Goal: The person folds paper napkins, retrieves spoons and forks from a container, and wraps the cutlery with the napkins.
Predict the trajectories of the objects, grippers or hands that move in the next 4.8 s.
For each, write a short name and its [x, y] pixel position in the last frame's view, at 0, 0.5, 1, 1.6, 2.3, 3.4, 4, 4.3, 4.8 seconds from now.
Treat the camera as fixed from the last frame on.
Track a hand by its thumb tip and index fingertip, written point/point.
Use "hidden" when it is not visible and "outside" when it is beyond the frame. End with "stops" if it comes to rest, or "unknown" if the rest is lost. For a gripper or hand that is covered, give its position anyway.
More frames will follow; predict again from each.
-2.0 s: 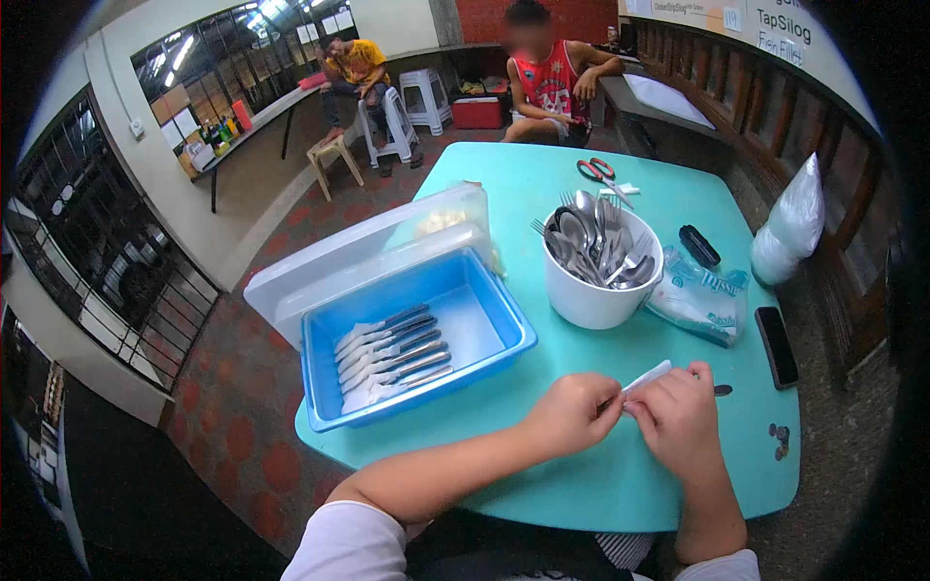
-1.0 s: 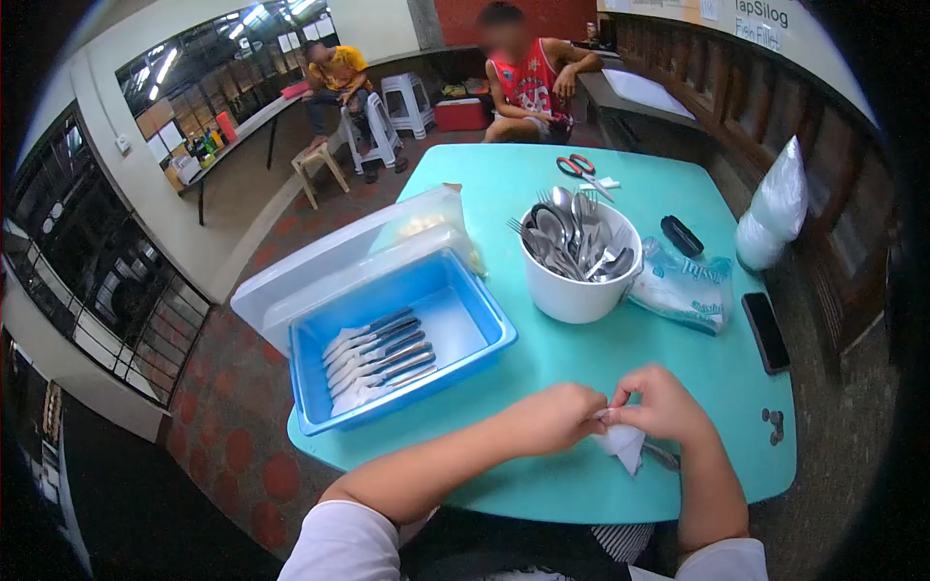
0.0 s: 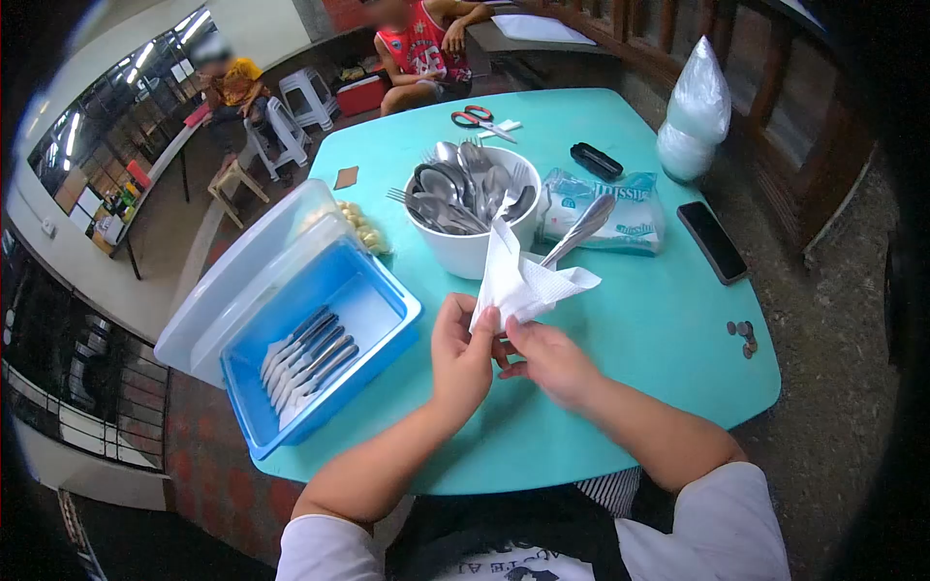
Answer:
white paper napkin: [520, 282] [523, 280] [489, 279] [516, 312] [520, 345] [516, 379] [525, 355] [515, 348] [514, 345]
metal spoon and fork set: [567, 244] [566, 243] [536, 251] [615, 316] hidden [622, 346] [619, 335] stops
left hand: [491, 304]/[487, 312] [498, 304]/[493, 312] [475, 292]/[468, 302] [508, 327]/[499, 330] [504, 347]/[492, 346] [525, 398]/[518, 393] [507, 369]/[511, 356] [504, 362]/[511, 342] [502, 348]/[522, 326]
right hand: [504, 318]/[481, 335] [536, 286]/[514, 295] [517, 326]/[492, 308] [530, 325]/[532, 318] [522, 341]/[518, 358] [535, 382]/[542, 378] [533, 354]/[534, 367] [530, 351]/[534, 349] [531, 343]/[527, 353]

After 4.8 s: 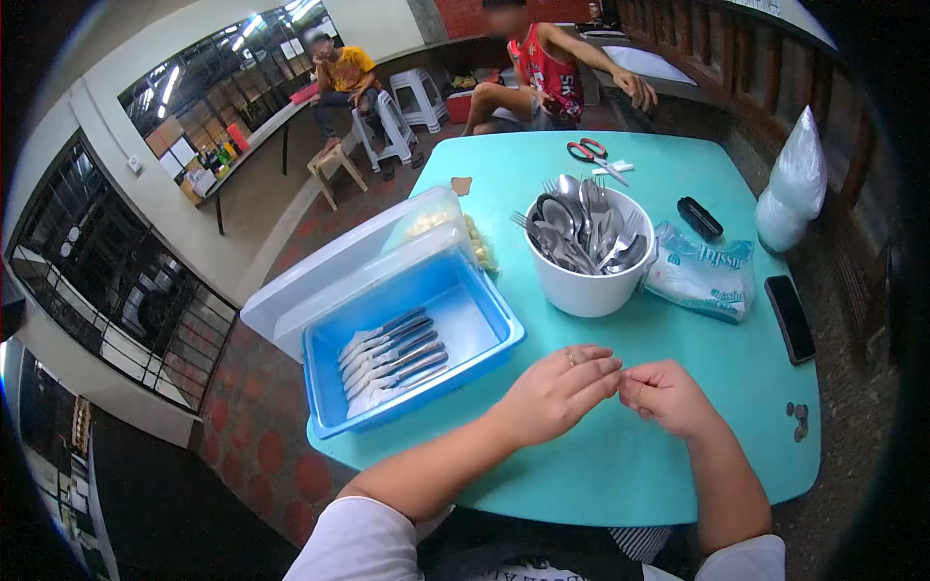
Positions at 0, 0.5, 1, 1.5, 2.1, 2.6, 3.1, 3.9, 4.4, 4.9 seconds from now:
white paper napkin: [603, 386] [604, 383] [604, 380] [606, 387] hidden hidden hidden hidden [405, 382] [361, 391]
metal spoon and fork set: [699, 393] [701, 396] [703, 398] hidden hidden hidden hidden [646, 425] [453, 368] [390, 377]
left hand: [595, 387]/[619, 371] [596, 385]/[603, 375] [596, 387]/[609, 371] [589, 388]/[609, 365] [598, 397]/[601, 376] [594, 383]/[596, 367] [586, 392]/[591, 381] [595, 394]/[610, 381] [622, 495]/[618, 475] [641, 437]/[664, 413]
right hand: [620, 388]/[613, 396] [613, 384]/[613, 380] [621, 390]/[626, 382] [612, 394]/[612, 394] [621, 378]/[626, 376] [612, 370]/[619, 399] [610, 386]/[608, 381] [625, 387]/[615, 393] [438, 377]/[439, 372] [379, 382]/[381, 377]

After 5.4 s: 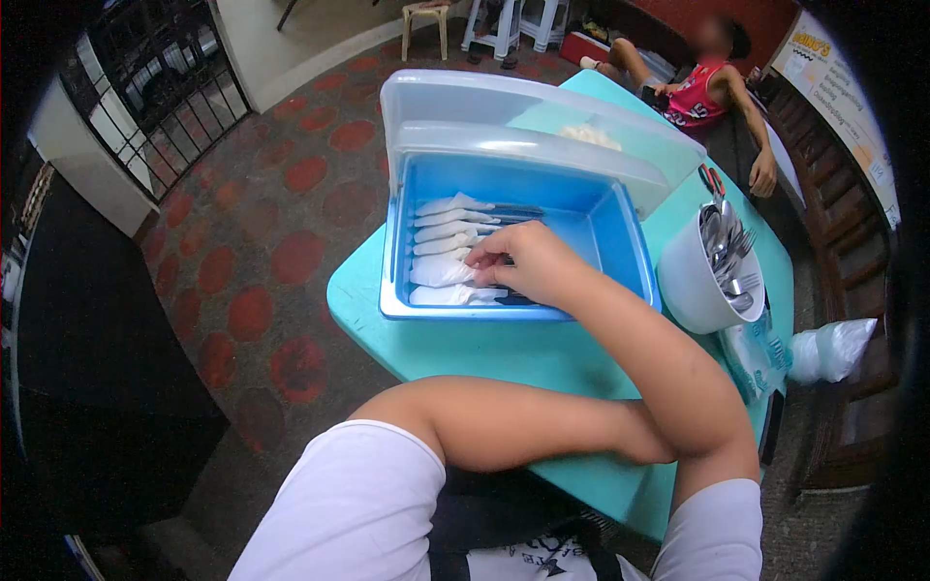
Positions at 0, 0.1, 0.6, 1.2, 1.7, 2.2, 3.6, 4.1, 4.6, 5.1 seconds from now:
metal spoon and fork set: [482, 270] [483, 270] [492, 274] [501, 273] stops
left hand: [678, 446]/[696, 438] [679, 448]/[698, 439] [682, 462]/[700, 445] [663, 449]/[664, 441] [677, 450]/[674, 438] [674, 446]/[674, 437] [670, 453]/[670, 444] stops
right hand: [484, 279]/[476, 265] [485, 280]/[475, 263] [503, 279]/[498, 270] [848, 440]/[847, 440] unknown

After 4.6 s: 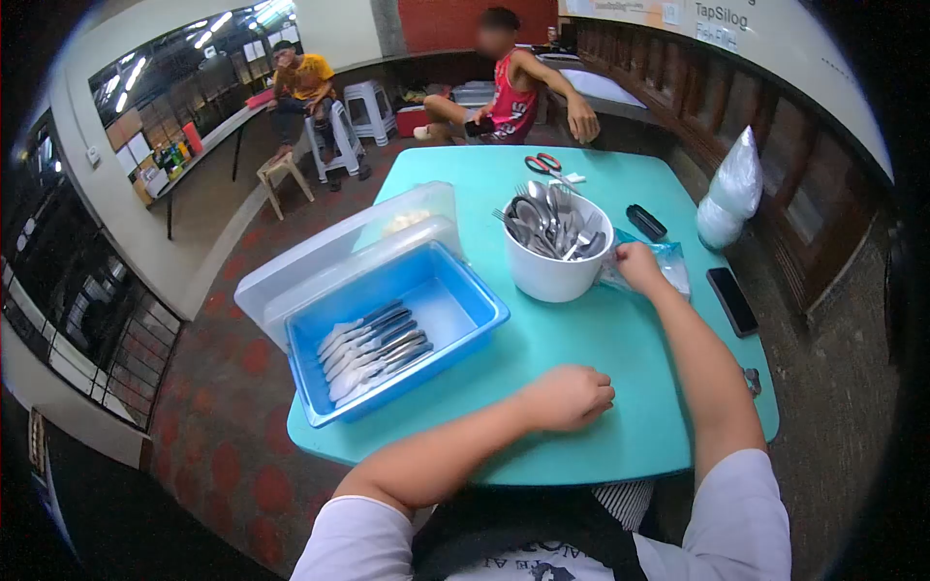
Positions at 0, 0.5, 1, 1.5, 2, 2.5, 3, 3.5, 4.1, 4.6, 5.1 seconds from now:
white paper napkin: hidden hidden hidden [702, 206] [630, 389] [594, 372] [587, 375] [589, 390] stops
left hand: [602, 410]/[596, 402] [602, 407]/[597, 400] [604, 406]/[594, 400] [598, 402]/[601, 388] [618, 375]/[609, 332] [559, 351]/[556, 332] [553, 371]/[549, 339] [539, 370]/[545, 358] [529, 378]/[547, 367] [531, 377]/[547, 369] [531, 390]/[563, 362]
right hand: [617, 265]/[614, 261] [616, 268]/[611, 264] [621, 258]/[620, 258] [731, 153]/[730, 148] [633, 304]/[641, 293] [618, 339]/[621, 333] [620, 364]/[621, 347] [630, 355]/[617, 349] [636, 349]/[625, 352] [634, 351]/[624, 356] [622, 356]/[625, 355]

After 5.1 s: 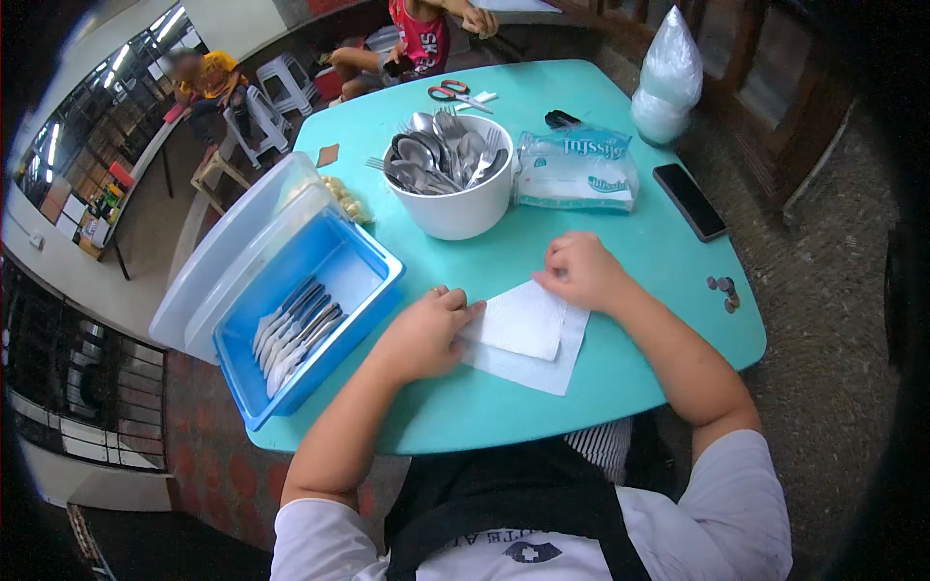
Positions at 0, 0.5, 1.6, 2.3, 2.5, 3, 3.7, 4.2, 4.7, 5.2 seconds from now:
metal spoon: hidden hidden hidden hidden hidden [500, 88] [543, 318] [533, 332] [536, 317] [533, 299]
metal fork: hidden hidden hidden hidden hidden hidden [475, 148] [481, 116] [603, 418] [602, 320]
left hand: [451, 345]/[481, 306] [454, 352]/[478, 307] [545, 341]/[548, 285] [507, 325]/[535, 292] [504, 323]/[532, 316] [508, 301]/[529, 297] [500, 275]/[512, 287] [480, 257]/[513, 291] [474, 253]/[514, 284] [483, 268]/[511, 287]
right hand: [554, 286]/[559, 284] [504, 348]/[504, 296] [583, 298]/[595, 261] [452, 164]/[452, 161] [450, 166]/[450, 161] [511, 111]/[508, 114] [494, 143]/[496, 136] [491, 73]/[500, 73] [623, 354]/[610, 366] [600, 326]/[592, 309]

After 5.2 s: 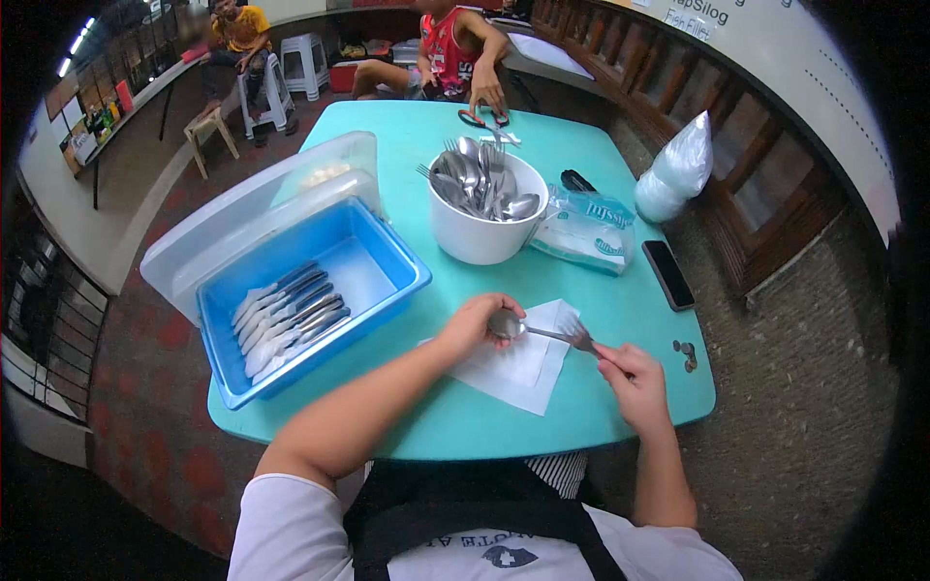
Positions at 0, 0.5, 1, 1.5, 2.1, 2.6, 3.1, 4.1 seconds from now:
white paper napkin: [517, 363] [517, 363] [517, 363] [510, 362] [513, 338] stops
metal spoon: [538, 331] [531, 339] [529, 345] [531, 347] [540, 365] [537, 357] [537, 357] [532, 347]
metal fork: [603, 357] [536, 339] [533, 345] [535, 347] [546, 367] [540, 354] [540, 355] [536, 345]
left hand: [500, 295]/[520, 317] [515, 300]/[523, 329] [513, 300]/[522, 330] [506, 296]/[513, 314] [492, 352]/[485, 316] [492, 342]/[498, 288] [504, 331]/[490, 287] [492, 324]/[496, 280]
right hand: [602, 361]/[596, 347] [548, 348]/[543, 341] [539, 353]/[538, 364] [537, 355]/[536, 370] [549, 368]/[544, 381] [548, 364]/[542, 371] [542, 362]/[548, 375] [538, 350]/[542, 363]

